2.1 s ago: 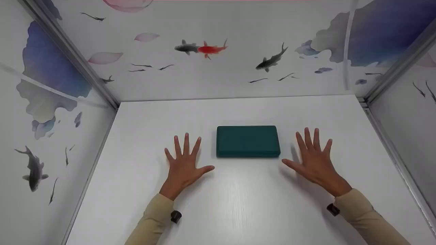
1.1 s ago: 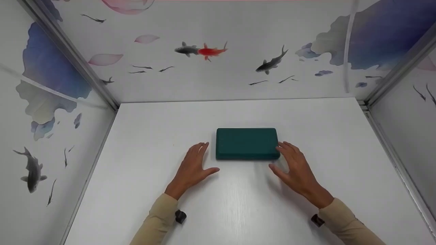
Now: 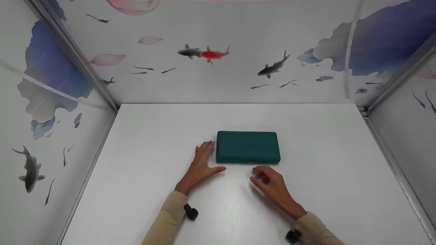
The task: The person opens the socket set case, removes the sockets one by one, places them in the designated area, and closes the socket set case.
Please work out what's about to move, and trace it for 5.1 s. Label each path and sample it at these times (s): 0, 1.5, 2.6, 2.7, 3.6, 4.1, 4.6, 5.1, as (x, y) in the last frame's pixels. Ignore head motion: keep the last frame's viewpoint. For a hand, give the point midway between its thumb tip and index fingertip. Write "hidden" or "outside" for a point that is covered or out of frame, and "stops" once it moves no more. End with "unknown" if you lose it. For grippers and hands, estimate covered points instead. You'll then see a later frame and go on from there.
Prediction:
left hand: (224, 155) (229, 148) stops
right hand: (255, 175) (256, 169) (249, 165) (250, 163) stops

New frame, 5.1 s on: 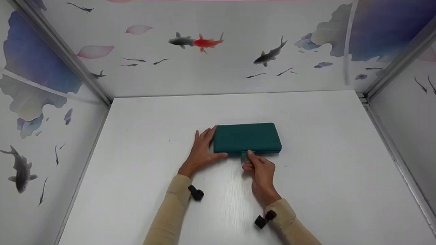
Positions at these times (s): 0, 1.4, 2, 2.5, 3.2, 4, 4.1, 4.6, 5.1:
green socket set case: (247, 140) (246, 148) stops
left hand: (225, 140) (220, 137) (220, 139) (223, 153) (225, 159) unknown
right hand: (250, 155) (262, 150) (280, 141) (280, 133) (282, 116) (278, 120) (277, 121) (275, 123) (265, 119)

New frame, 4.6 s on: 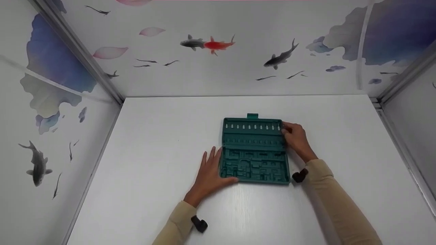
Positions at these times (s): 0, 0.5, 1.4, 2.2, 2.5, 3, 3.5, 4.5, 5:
small metal bit socket: (232, 127) (232, 127) (232, 127) (232, 125) (232, 125) (236, 120) (254, 123) (293, 138) (297, 142)
right hand: (284, 126) (273, 122) (237, 125) (235, 125) (235, 125) (239, 120) (256, 124) (295, 138) (299, 143)

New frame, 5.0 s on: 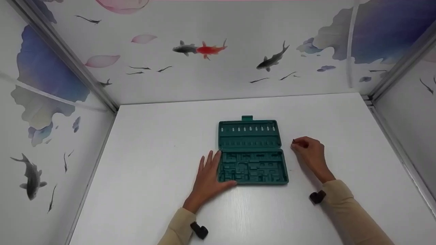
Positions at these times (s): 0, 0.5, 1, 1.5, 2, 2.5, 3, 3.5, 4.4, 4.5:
right hand: (295, 143) (295, 142) (297, 138) (278, 131) (257, 131) (244, 130) (236, 129) (235, 129) (237, 127) (238, 126)

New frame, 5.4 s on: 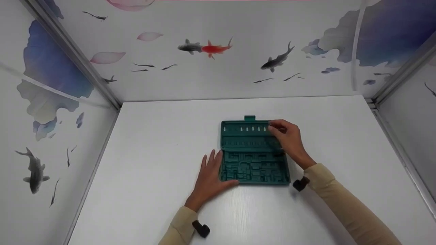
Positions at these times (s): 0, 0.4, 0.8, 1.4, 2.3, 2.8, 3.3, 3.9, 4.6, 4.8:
small metal bit socket: (269, 124) (288, 125) (303, 133) (305, 142) stops
right hand: (271, 127) (290, 126) (303, 134) (306, 143) stops

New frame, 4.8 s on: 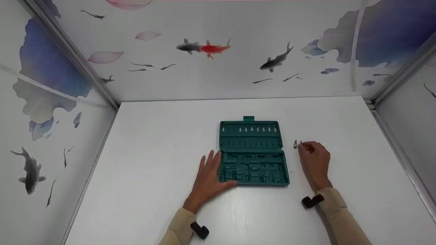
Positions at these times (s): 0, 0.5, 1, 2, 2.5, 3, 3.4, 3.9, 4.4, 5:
right hand: (303, 145) (303, 145) (301, 140) (252, 136) (235, 136) (228, 132) (227, 131) (226, 131) (227, 129) (228, 125)

